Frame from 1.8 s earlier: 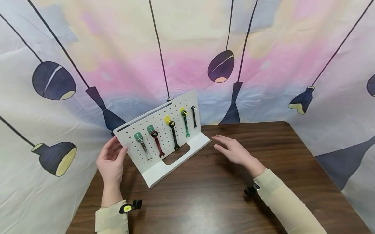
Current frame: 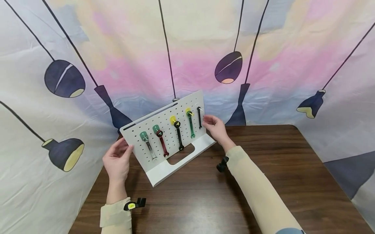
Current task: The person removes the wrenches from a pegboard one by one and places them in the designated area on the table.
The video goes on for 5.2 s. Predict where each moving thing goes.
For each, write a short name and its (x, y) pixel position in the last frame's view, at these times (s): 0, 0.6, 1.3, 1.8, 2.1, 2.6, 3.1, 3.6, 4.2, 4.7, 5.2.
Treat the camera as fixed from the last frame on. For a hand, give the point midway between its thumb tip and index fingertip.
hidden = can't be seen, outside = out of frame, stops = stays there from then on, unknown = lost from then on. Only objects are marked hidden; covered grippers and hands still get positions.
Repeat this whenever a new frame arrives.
small purple wrench: (200, 118) (200, 118) (200, 118) (200, 119) (201, 121) (206, 122) (208, 122) stops
right hand: (198, 120) (195, 118) (194, 118) (195, 120) (197, 122) (202, 124) (204, 124) stops

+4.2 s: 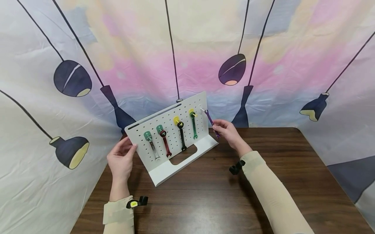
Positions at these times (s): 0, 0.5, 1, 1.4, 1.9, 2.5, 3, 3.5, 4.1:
small purple wrench: (212, 123) (212, 123) (212, 123) (212, 123) (217, 126) (226, 140) (227, 146) (228, 150) (227, 151)
right hand: (208, 124) (208, 124) (209, 124) (209, 124) (213, 129) (222, 141) (223, 147) (223, 149) (222, 150)

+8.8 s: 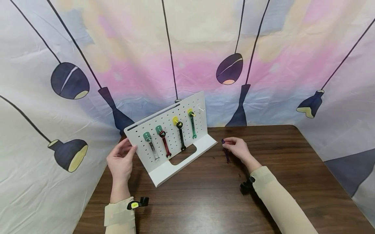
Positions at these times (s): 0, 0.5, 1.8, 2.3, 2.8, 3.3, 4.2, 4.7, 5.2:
right hand: (219, 143) (214, 140) (203, 134) (201, 133) (198, 131) (194, 130) (190, 126) stops

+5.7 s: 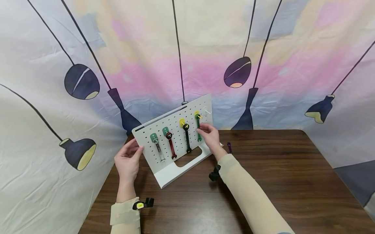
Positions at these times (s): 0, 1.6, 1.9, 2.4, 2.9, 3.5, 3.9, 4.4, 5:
green wrench: (199, 128) (199, 129) (200, 130) (200, 130) (201, 130) (202, 131) (203, 132) stops
right hand: (193, 127) (194, 128) (194, 129) (194, 130) (196, 131) (197, 132) (198, 133) (198, 135) (200, 136)

